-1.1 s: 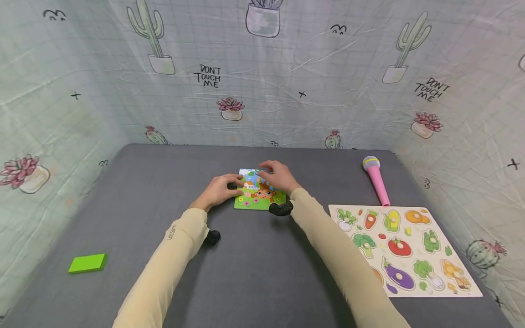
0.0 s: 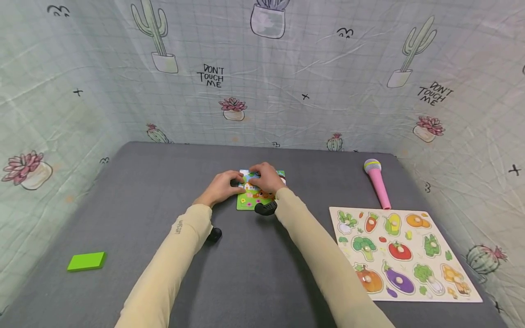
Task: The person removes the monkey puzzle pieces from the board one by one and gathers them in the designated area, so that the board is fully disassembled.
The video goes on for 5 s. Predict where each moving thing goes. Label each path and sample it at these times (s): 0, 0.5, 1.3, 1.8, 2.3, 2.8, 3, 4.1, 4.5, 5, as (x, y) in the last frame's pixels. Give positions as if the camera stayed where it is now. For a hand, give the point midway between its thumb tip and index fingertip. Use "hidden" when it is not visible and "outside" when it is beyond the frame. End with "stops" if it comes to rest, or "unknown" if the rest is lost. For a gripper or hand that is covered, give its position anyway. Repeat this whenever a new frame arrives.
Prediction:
jigsaw corner piece with sky and green leaves: (247, 175) (247, 176) (248, 176) (263, 169) (300, 161) (300, 169) (299, 169) (298, 169) stops
right hand: (247, 175) (247, 176) (246, 176) (261, 167) (301, 159) (301, 167) (300, 168) (298, 173) (296, 171) (288, 169)

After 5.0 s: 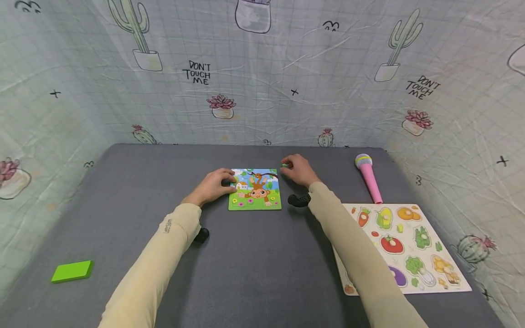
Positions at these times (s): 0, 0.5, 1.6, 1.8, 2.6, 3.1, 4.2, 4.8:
jigsaw edge piece with branch and monkey tail: (255, 174) (255, 174) (252, 173) (252, 173) (254, 174) (255, 174) (262, 170) (286, 160)
right hand: (279, 167) (251, 176) (245, 177) (246, 175) (251, 177) (250, 175) (261, 169) (286, 159)

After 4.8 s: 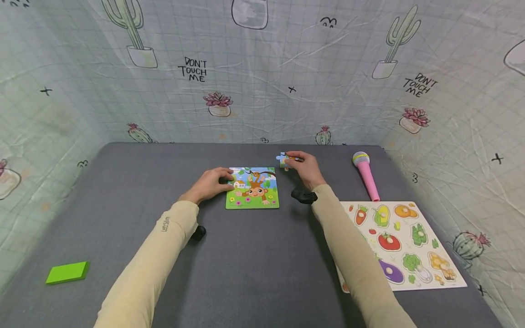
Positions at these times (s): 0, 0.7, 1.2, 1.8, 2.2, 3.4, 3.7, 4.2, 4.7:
jigsaw edge piece with branch and monkey tail: (284, 159) (303, 163) (301, 163) (300, 164) (300, 163) (304, 164) stops
right hand: (284, 157) (303, 162) (302, 164) (304, 166) (305, 166) (267, 172) (265, 172) (264, 177) (261, 180)

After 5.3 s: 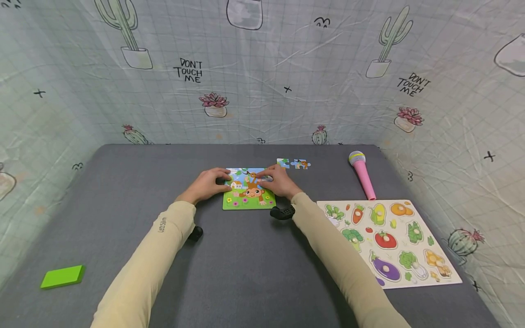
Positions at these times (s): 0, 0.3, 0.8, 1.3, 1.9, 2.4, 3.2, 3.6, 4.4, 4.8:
jigsaw corner piece with dark branch and sky: (262, 174) (261, 173) (261, 174) (261, 174) (261, 174) (272, 167) (307, 158) (317, 158) (321, 163) (321, 163)
right hand: (256, 181) (256, 181) (256, 182) (255, 182) (255, 181) (267, 170) (301, 159) (315, 157) (322, 164) (322, 164)

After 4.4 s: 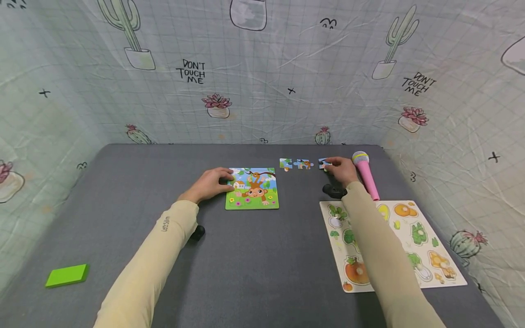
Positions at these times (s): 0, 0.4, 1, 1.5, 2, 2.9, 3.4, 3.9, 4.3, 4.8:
right hand: (325, 164) (325, 164) (324, 166) (322, 163) (271, 167) (238, 184) (238, 186) (238, 187) (236, 187) (243, 184)

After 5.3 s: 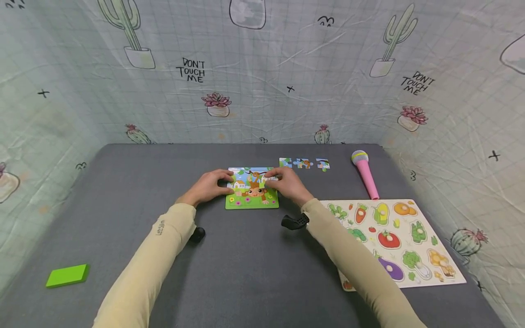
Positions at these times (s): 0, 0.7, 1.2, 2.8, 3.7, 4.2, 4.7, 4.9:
jigsaw edge piece with a little house: (266, 182) (290, 172) stops
right hand: (263, 181) (291, 172) (288, 174) (289, 176) (264, 175) (254, 182) (252, 184) (250, 185)

